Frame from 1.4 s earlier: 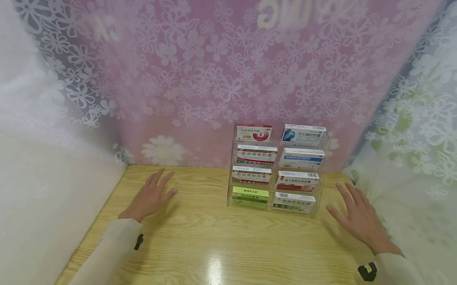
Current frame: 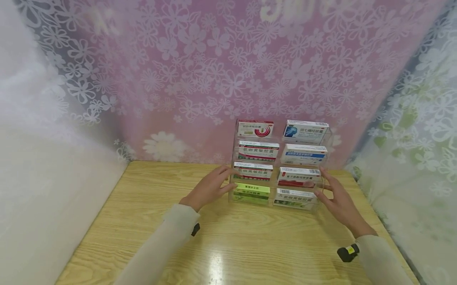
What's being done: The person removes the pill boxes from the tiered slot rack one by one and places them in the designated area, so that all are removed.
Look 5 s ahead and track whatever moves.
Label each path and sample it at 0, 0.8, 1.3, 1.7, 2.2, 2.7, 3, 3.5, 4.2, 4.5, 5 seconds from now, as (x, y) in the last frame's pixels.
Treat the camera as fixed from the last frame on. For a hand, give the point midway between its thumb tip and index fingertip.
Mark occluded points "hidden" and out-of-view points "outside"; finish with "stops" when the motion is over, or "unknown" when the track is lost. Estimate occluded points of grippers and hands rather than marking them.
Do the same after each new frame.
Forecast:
lime green pill box: (252, 192) (252, 193) (255, 188) (235, 172) (180, 169) (161, 190) (161, 189) (156, 187) (153, 186) stops
left hand: (243, 180) (247, 187) (249, 182) (227, 166) (174, 161) (157, 177) (157, 181) (154, 185) (162, 175) (191, 165) (254, 173)

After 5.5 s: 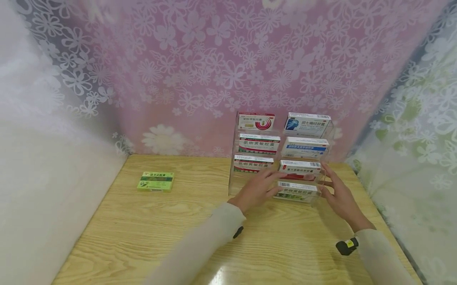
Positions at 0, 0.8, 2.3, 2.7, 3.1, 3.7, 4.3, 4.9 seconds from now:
white pill box with green pictures: (295, 192) (295, 193) (194, 176) (188, 182) stops
left hand: (288, 181) (290, 185) (192, 167) (187, 172) (185, 183) (183, 185) (205, 169) (239, 159)

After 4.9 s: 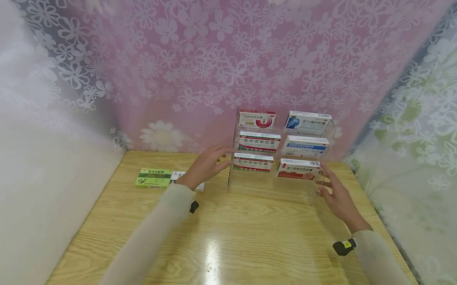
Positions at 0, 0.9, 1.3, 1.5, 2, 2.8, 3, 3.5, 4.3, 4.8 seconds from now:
white pill box with red and green stripes: (253, 162) (254, 164) (256, 164) (259, 161) (225, 154) (145, 195) stops
left hand: (239, 157) (250, 160) (251, 158) (252, 154) (218, 147) (144, 180) (143, 183) (144, 181) (148, 175) (184, 161)

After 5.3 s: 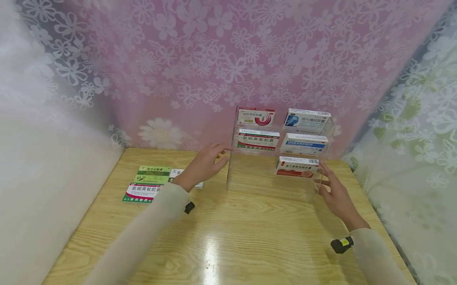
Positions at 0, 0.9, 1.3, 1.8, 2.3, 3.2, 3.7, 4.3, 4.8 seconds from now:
white and red pill box: (297, 167) (299, 168) (297, 164) (272, 152) (218, 155) (185, 199) (182, 197) (180, 195) (186, 199)
left hand: (237, 154) (292, 161) (289, 159) (261, 146) (209, 149) (179, 186) (179, 187) (177, 185) (187, 166)

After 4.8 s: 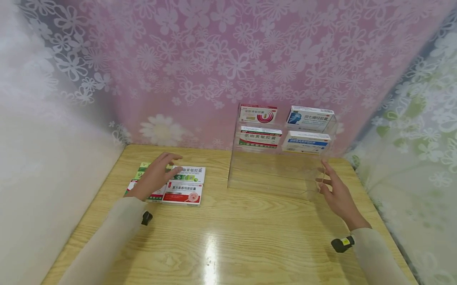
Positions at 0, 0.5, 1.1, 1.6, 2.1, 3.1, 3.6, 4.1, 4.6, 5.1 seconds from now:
white pill box with red and green stripes: (260, 138) (260, 138) (260, 138) (262, 140) (257, 122) (168, 159) (137, 208) stops
left hand: (188, 163) (230, 138) (255, 135) (257, 130) (248, 119) (159, 152) (135, 194) (135, 195) (136, 193) (157, 166)

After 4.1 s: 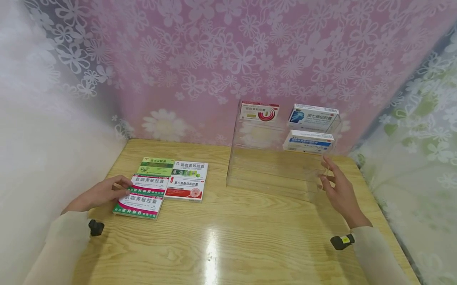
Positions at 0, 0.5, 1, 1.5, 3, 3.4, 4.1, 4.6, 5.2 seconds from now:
white pill box with blue stripe: (308, 142) (308, 142) (308, 142) (308, 142) (301, 133) (263, 132) (186, 187) (180, 212) (178, 212)
left hand: (137, 190) (138, 188) (159, 162) (231, 135) (293, 128) (253, 126) (181, 174) (176, 199) (178, 196)

